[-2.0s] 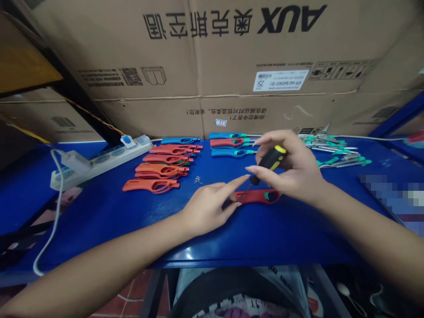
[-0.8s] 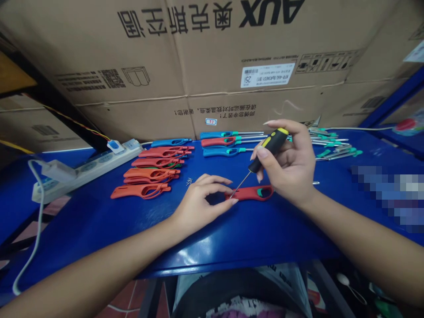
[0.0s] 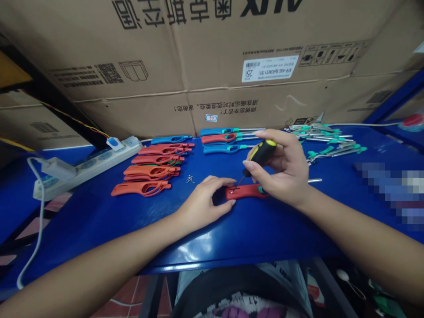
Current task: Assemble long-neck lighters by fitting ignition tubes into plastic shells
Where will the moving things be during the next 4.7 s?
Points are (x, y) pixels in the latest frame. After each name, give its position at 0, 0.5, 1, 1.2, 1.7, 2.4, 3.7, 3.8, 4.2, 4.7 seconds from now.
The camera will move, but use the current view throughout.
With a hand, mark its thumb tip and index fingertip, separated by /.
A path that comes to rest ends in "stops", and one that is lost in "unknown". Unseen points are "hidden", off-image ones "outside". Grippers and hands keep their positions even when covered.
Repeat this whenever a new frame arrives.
black and yellow screwdriver: (256, 162) (252, 165) (252, 164) (252, 164) (232, 162) (241, 163) (237, 161) (244, 162) (242, 166) (237, 165)
left hand: (234, 202)/(237, 185) (234, 202)/(238, 188) (235, 202)/(239, 188) (234, 203)/(239, 188) (233, 202)/(237, 193) (236, 205)/(241, 188) (236, 203)/(244, 188) stops
right hand: (245, 169)/(254, 135) (241, 177)/(248, 145) (241, 176)/(248, 144) (240, 177)/(248, 145) (229, 174)/(216, 142) (238, 162)/(229, 143) (238, 162)/(223, 143) (233, 168)/(227, 147) (242, 155)/(227, 140) (236, 164)/(224, 145)

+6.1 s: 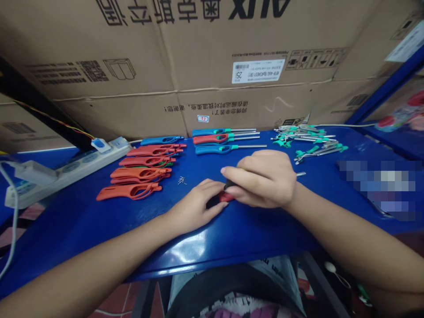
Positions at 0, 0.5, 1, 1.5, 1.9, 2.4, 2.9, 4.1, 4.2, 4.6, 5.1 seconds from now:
black and yellow screwdriver: (229, 185) (226, 166) (229, 173) (223, 170) (226, 171) (293, 123) (289, 143) hidden hidden hidden hidden
assembled red long-neck lighter: (229, 196) (245, 192) (245, 191) (243, 194) (234, 194) (238, 188) (219, 147) stops
left hand: (228, 202)/(232, 196) (228, 203)/(235, 190) (228, 203)/(234, 192) (228, 203)/(233, 195) (226, 202)/(227, 196) (218, 197)/(222, 187) (206, 154)/(205, 148) (206, 147)/(204, 141) (200, 142)/(198, 137) (166, 154)/(163, 153) (163, 154)/(158, 155)
right hand: (227, 187)/(212, 172) (231, 164)/(212, 151) (228, 169)/(213, 158) (227, 169)/(206, 155) (226, 168)/(209, 161) (287, 125)/(282, 121) (287, 151)/(279, 145) (252, 158)/(248, 149) (252, 158)/(249, 149) (251, 157)/(249, 159) (251, 157)/(250, 160)

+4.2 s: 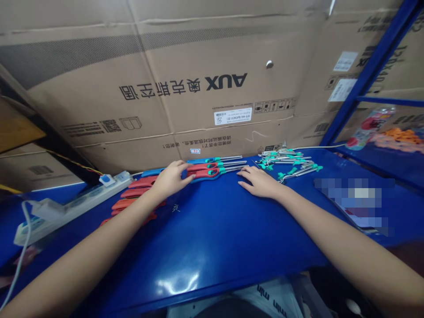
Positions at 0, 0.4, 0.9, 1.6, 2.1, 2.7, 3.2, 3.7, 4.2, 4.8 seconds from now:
red lighter shell half (cover): hidden hidden hidden hidden (172, 167) (232, 218) (225, 214) (222, 211) (218, 208) (217, 204)
red lighter shell half (base): hidden hidden hidden hidden (173, 173) (233, 212) (218, 222) (218, 222) (218, 222) (220, 216)
left hand: (192, 172)/(191, 167) (163, 184)/(161, 184) (161, 185)/(157, 185) (161, 177)/(159, 176) (174, 171)/(172, 170) (231, 229)/(237, 215) (214, 225)/(214, 204) (211, 219)/(217, 204) (213, 216)/(214, 200) (217, 227)/(216, 221)
right hand: (239, 182)/(237, 175) (238, 182)/(238, 184) (238, 182)/(238, 185) (241, 181)/(241, 183) (285, 164)/(295, 171) (303, 164)/(316, 172) (249, 181)/(254, 183) (239, 234)/(232, 211) (236, 211)/(237, 207) (233, 204)/(234, 203)

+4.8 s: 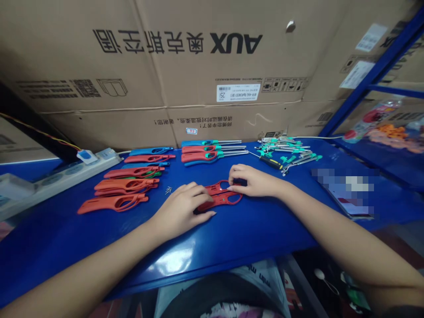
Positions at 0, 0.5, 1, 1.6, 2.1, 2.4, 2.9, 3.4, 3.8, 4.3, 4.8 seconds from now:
red lighter shell half (cover): (215, 188) (228, 187) (216, 187) (209, 180) stops
red lighter shell half (base): (218, 201) (209, 193) (220, 205) (222, 205) (218, 198) (215, 197) (211, 194) stops
metal ignition tube with green tip and wires: hidden hidden hidden (296, 162) (292, 143) (274, 135) (232, 179) (237, 195) (239, 190) stops
left hand: (213, 211)/(212, 205) (199, 187)/(203, 188) (203, 192)/(204, 193) (215, 215)/(214, 204) (208, 206)/(208, 198) (205, 204)/(205, 198) (204, 197)/(202, 195) (207, 192)/(206, 183) (211, 195)/(211, 197) (206, 195)/(211, 191) (206, 194)/(210, 193)
right hand: (230, 189)/(231, 188) (243, 195)/(245, 191) (242, 198)/(235, 195) (308, 165)/(301, 163) (298, 146)/(296, 143) (273, 142)/(274, 140) (230, 182)/(228, 181) (238, 198)/(235, 199) (237, 193)/(237, 192) (237, 194)/(239, 192) (237, 191)/(240, 195)

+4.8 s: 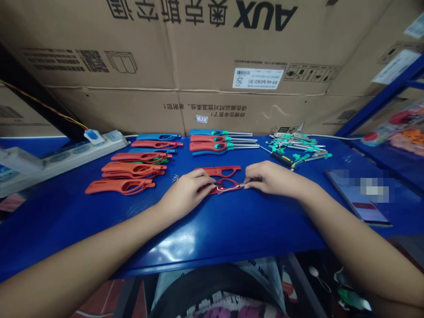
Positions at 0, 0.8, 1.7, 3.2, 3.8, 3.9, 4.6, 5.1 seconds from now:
metal ignition tube with green tip and wires: (246, 185) (244, 188) (247, 186) (237, 191) stops
left hand: (214, 185)/(218, 185) (212, 186)/(217, 186) (213, 195)/(220, 189) (212, 198)/(221, 188) (215, 198)/(222, 196) (215, 197)/(222, 196) (214, 200)/(222, 199) (213, 201)/(223, 197)
right hand: (246, 185)/(248, 190) (244, 190)/(246, 190) (227, 184)/(229, 188) (231, 189)/(235, 190) (229, 194)/(233, 195) (228, 194)/(233, 193) (230, 194)/(231, 193) (232, 192)/(233, 193)

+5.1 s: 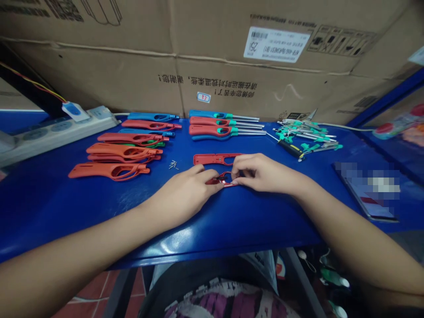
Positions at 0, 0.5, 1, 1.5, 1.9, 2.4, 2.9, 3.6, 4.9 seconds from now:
red lighter shell half (base): (221, 180) (223, 177) (221, 178) (223, 177) (220, 178) (221, 177) (220, 178) (213, 179) (211, 179)
metal ignition tube with green tip and wires: (238, 184) (258, 177) stops
small green plastic trigger: hidden hidden hidden (281, 139) (255, 157) (257, 156) (249, 157) (224, 176) (221, 175)
left hand: (213, 191)/(223, 187) (212, 187)/(224, 183) (221, 199)/(225, 199) (220, 190)/(219, 190) (218, 183)/(221, 178) (217, 182)/(218, 183) (215, 184)/(216, 187) (215, 183)/(217, 176) (215, 183)/(216, 175)
right hand: (234, 182)/(235, 183) (254, 157)/(252, 159) (299, 145)/(303, 144) (280, 145)/(276, 140) (257, 165)/(251, 151) (255, 152)/(262, 156) (252, 162)/(256, 162) (234, 177)/(233, 180) (232, 178)/(232, 183)

